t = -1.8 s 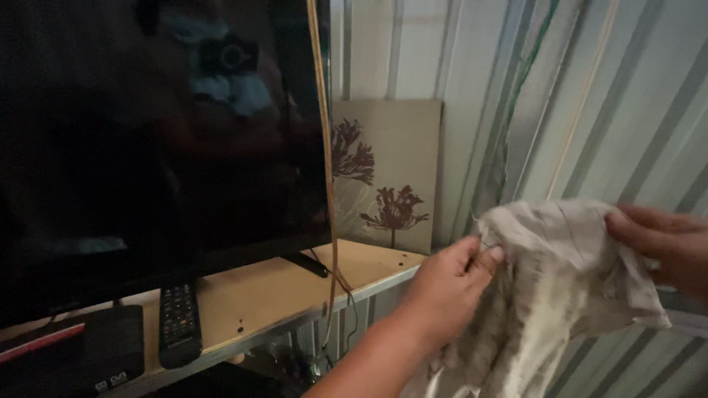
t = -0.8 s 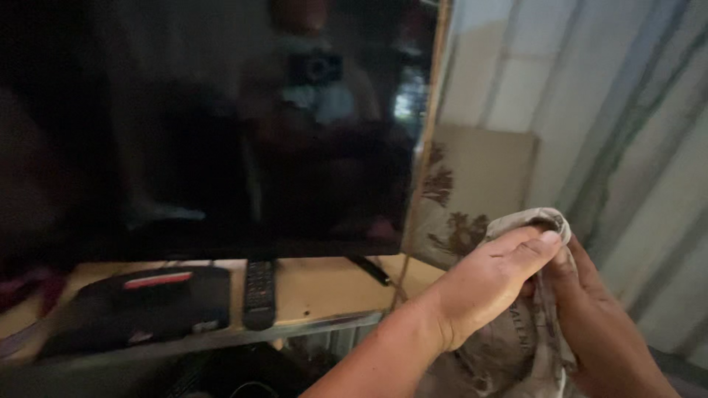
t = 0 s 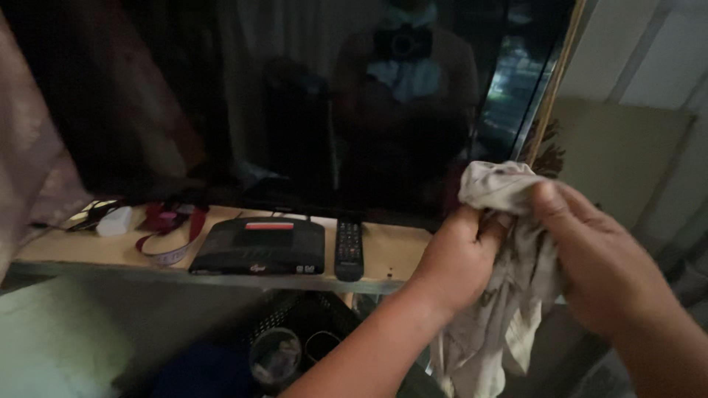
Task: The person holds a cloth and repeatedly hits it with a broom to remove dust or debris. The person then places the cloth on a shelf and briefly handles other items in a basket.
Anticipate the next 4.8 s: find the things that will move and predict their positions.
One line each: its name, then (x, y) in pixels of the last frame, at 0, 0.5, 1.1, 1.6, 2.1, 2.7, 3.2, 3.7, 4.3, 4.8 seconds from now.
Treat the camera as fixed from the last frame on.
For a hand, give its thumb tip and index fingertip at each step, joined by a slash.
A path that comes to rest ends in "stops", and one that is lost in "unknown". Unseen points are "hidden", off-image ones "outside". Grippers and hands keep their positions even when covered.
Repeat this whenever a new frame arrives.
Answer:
dirty white cloth: (511, 263) (445, 217) (347, 171) (324, 187) (347, 202) (350, 216) (351, 227) (362, 245) (384, 301) (461, 368)
left hand: (508, 211)/(509, 200) (441, 195)/(443, 187) (337, 162)/(340, 165) (327, 188)/(316, 183) (351, 207)/(339, 196) (357, 221)/(344, 211) (361, 238)/(349, 223) (371, 256)/(357, 243) (389, 312)/(379, 296) (467, 382)/(454, 360)
right hand: (546, 183)/(508, 191) (471, 181)/(445, 179) (369, 152)/(351, 156) (337, 212)/(338, 198) (357, 245)/(353, 225) (356, 254)/(357, 238) (352, 250)/(356, 233) (356, 257)/(363, 240) (378, 313)/(378, 296) outside/(447, 368)

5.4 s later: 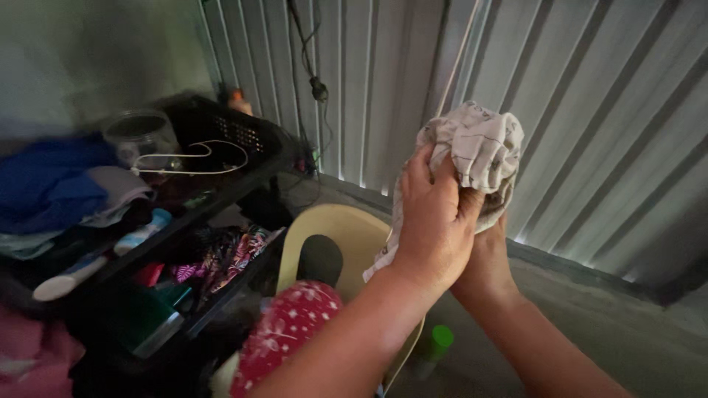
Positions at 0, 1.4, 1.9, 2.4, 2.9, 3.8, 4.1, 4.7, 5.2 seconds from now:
dirty white cloth: (473, 160) outside outside outside outside hidden outside outside outside
left hand: (483, 186)/(462, 149) outside outside outside outside unknown
right hand: (422, 228)/(445, 173) outside/(671, 183) outside outside outside outside outside outside outside

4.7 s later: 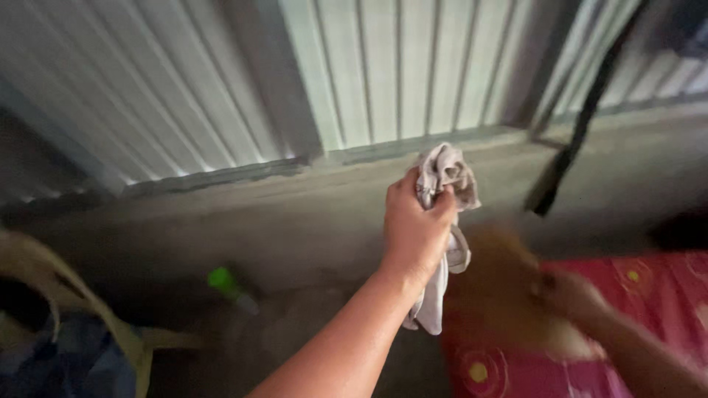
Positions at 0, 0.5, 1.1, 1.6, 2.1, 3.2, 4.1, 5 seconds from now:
dirty white cloth: (445, 216) (330, 272) (11, 308) outside outside outside outside outside
soft grass broom: (537, 304) (355, 164) outside outside hidden outside (32, 220) outside
left hand: (450, 188)/(433, 168) (367, 238)/(331, 198) outside outside outside outside outside outside
right hand: (531, 286)/(540, 282) (340, 31)/(346, 15) outside/(2, 123) outside/(28, 271) outside outside (146, 237)/(168, 224) (94, 234)/(132, 206)

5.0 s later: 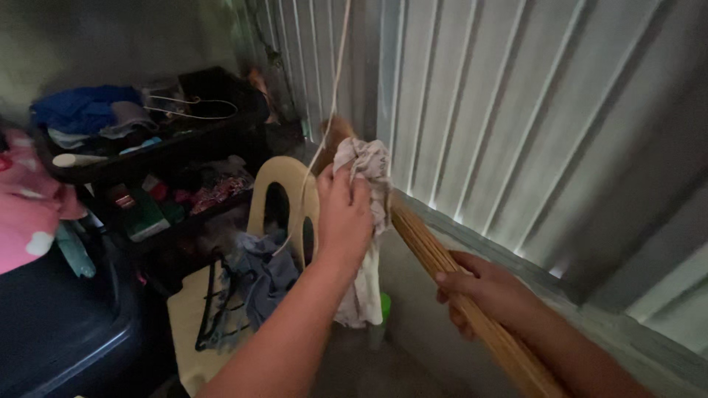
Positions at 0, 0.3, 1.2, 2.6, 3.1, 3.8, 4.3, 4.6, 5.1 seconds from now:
dirty white cloth: (371, 221) (355, 205) (337, 172) (332, 144) (329, 142) (306, 139) (290, 138) (284, 144) (285, 147)
soft grass broom: (418, 238) (391, 140) (380, 174) (374, 111) (387, 137) (341, 121) (333, 139) (328, 133) (332, 152)
left hand: (359, 180)/(356, 166) (345, 166)/(341, 153) (329, 149)/(335, 139) (322, 123)/(325, 114) (320, 125)/(324, 115) (295, 121)/(296, 112) (280, 125)/(279, 114) (275, 125)/(273, 115) (277, 133)/(276, 124)
right hand: (437, 272)/(451, 258) (407, 200)/(420, 187) (386, 204)/(394, 209) (381, 155)/(401, 152) (427, 223)/(442, 219) (361, 147)/(380, 142) (332, 146)/(343, 149) (340, 149)/(346, 157) (338, 159)/(343, 169)

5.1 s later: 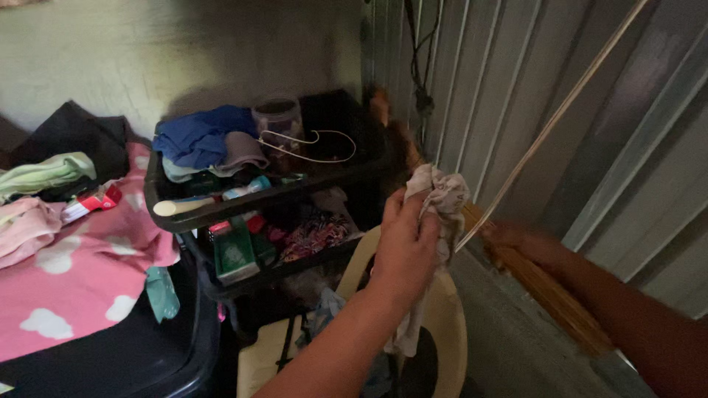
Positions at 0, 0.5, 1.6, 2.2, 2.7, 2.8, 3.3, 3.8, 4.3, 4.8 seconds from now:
dirty white cloth: (436, 232) (437, 252) outside outside outside outside outside outside outside outside
soft grass broom: (473, 219) (483, 218) (519, 353) outside outside outside outside hidden outside outside
left hand: (430, 213)/(425, 193) (431, 224)/(427, 200) (394, 357)/(407, 316) outside outside outside unknown
right hand: (483, 233)/(483, 245) (514, 261)/(510, 274) outside outside outside outside outside unknown

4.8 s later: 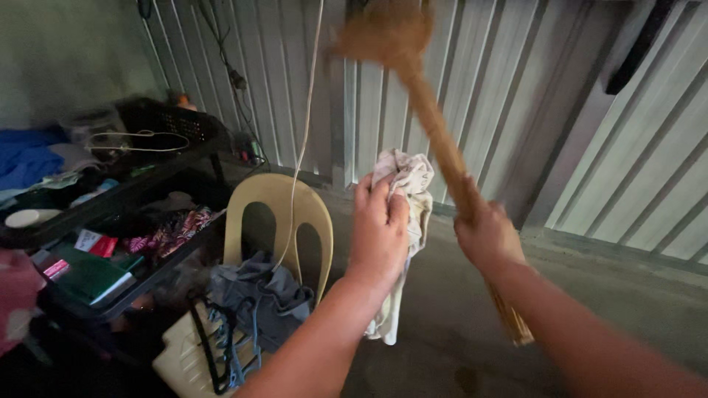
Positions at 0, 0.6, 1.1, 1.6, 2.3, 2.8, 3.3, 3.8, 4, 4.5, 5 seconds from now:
dirty white cloth: (409, 227) (414, 228) (417, 223) (423, 215) (435, 235) (445, 233) (446, 211) (421, 213) (422, 213) (429, 194) (425, 196)
soft grass broom: (436, 127) (442, 169) (454, 167) (475, 111) (484, 85) (470, 56) (554, 55) (511, 24) (545, 10) (487, 8) (424, 49)
left hand: (400, 193)/(395, 177) (405, 194)/(404, 175) (410, 187)/(406, 167) (415, 183)/(412, 162) (429, 172)/(427, 164) (490, 112)/(481, 112) (459, 138)/(456, 129) (426, 144)/(424, 134) (428, 142)/(426, 134) (436, 129)/(435, 113) (431, 127)/(429, 114)
right hand: (462, 223)/(475, 177) (457, 212)/(464, 176) (466, 220)/(478, 202) (468, 209)/(507, 170) (489, 208)/(524, 167) (487, 204)/(514, 150) (522, 144)/(551, 125) (514, 111)/(530, 87) (540, 91)/(565, 71) (492, 108)/(515, 84) (455, 155)/(465, 137)

